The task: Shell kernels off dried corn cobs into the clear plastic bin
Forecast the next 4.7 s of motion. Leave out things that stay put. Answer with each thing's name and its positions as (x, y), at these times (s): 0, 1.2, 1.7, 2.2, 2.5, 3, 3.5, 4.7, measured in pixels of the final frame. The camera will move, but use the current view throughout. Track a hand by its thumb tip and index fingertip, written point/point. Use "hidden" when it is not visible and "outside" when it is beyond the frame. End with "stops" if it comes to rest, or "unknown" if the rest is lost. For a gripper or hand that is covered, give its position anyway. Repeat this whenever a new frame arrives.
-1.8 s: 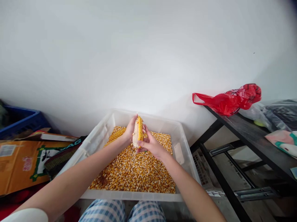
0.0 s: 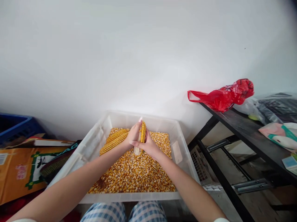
partly shelled corn cob: (140, 137) (142, 139) (141, 142) (140, 143) (141, 144) (140, 144) (140, 145) (146, 141)
right hand: (135, 142)/(142, 124) (142, 134)/(141, 127) (144, 136)/(144, 122) (146, 132)/(143, 125) (141, 134)/(143, 127) (147, 129)/(143, 129) (146, 129)/(143, 129) (152, 125)/(150, 127)

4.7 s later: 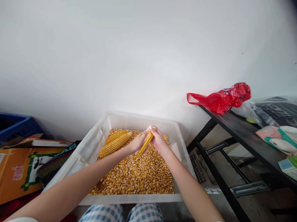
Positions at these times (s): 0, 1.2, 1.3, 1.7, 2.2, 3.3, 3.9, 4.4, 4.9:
partly shelled corn cob: (146, 142) (144, 140) (145, 140) (143, 139) (143, 136) (141, 138) (143, 138) (142, 137) (140, 137)
left hand: (149, 129)/(153, 139) (146, 128)/(152, 137) (146, 129)/(152, 136) (144, 125)/(152, 135) (144, 125)/(150, 137) (144, 128)/(148, 137) (143, 127)/(150, 129) (143, 126)/(150, 128) (142, 126)/(148, 132)
right hand: (152, 127)/(150, 128) (144, 134)/(146, 127) (144, 132)/(148, 126) (144, 133)/(145, 126) (149, 134)/(145, 126) (141, 136)/(142, 126) (138, 139)/(144, 126) (138, 140)/(146, 125) (142, 139)/(143, 125)

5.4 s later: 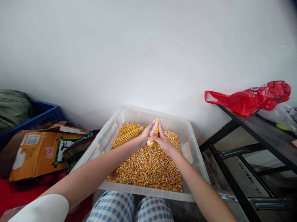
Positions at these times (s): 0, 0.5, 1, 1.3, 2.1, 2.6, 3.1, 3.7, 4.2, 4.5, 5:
partly shelled corn cob: (153, 133) (152, 129) (152, 128) (150, 124) (158, 122) (153, 125) stops
right hand: (153, 133)/(161, 121) (150, 141)/(161, 120) (150, 145)/(161, 120) (156, 133)/(162, 119) (154, 131)/(153, 132) (150, 134)/(151, 136) unknown

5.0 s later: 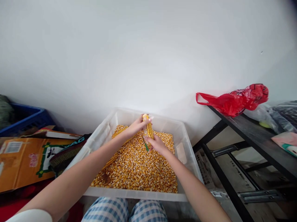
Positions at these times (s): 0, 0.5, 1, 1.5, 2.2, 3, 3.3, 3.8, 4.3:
left hand: (150, 119)/(150, 117) (150, 123)/(153, 121) (151, 126)/(154, 120) (151, 128)/(154, 120) (152, 131)/(155, 120) (151, 136)/(155, 120) (152, 135)/(156, 121) (151, 141)/(156, 125) (154, 138)/(157, 132)
right hand: (145, 138)/(146, 139) (148, 140)/(151, 146) (147, 138)/(152, 143) (147, 139)/(152, 143) (145, 141)/(152, 145) (145, 145)/(150, 146) (145, 145)/(150, 145) (145, 147)/(147, 143) (154, 128)/(147, 135)

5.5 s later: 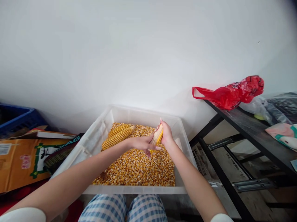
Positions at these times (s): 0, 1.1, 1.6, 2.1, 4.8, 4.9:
partly shelled corn cob: (157, 136) (163, 133) (164, 132) hidden hidden (154, 134)
left hand: (160, 151)/(163, 134) (161, 155)/(168, 133) (161, 148)/(167, 132) (143, 136)/(141, 135) outside (143, 201)/(136, 219)
right hand: (161, 119)/(160, 125) (170, 118)/(169, 122) unknown

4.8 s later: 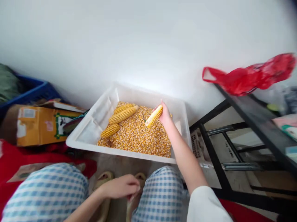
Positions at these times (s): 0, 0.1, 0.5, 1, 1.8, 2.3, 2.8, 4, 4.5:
partly shelled corn cob: hidden (154, 114) (155, 113) (157, 103) (143, 105) (145, 106) stops
left hand: (139, 185)/(133, 195) (137, 160)/(131, 171) (149, 114)/(146, 109) (154, 104)/(153, 101) (143, 94)/(143, 98) (142, 92)/(145, 98) (141, 91)/(145, 99) (141, 92)/(145, 100) (141, 96)/(141, 103)

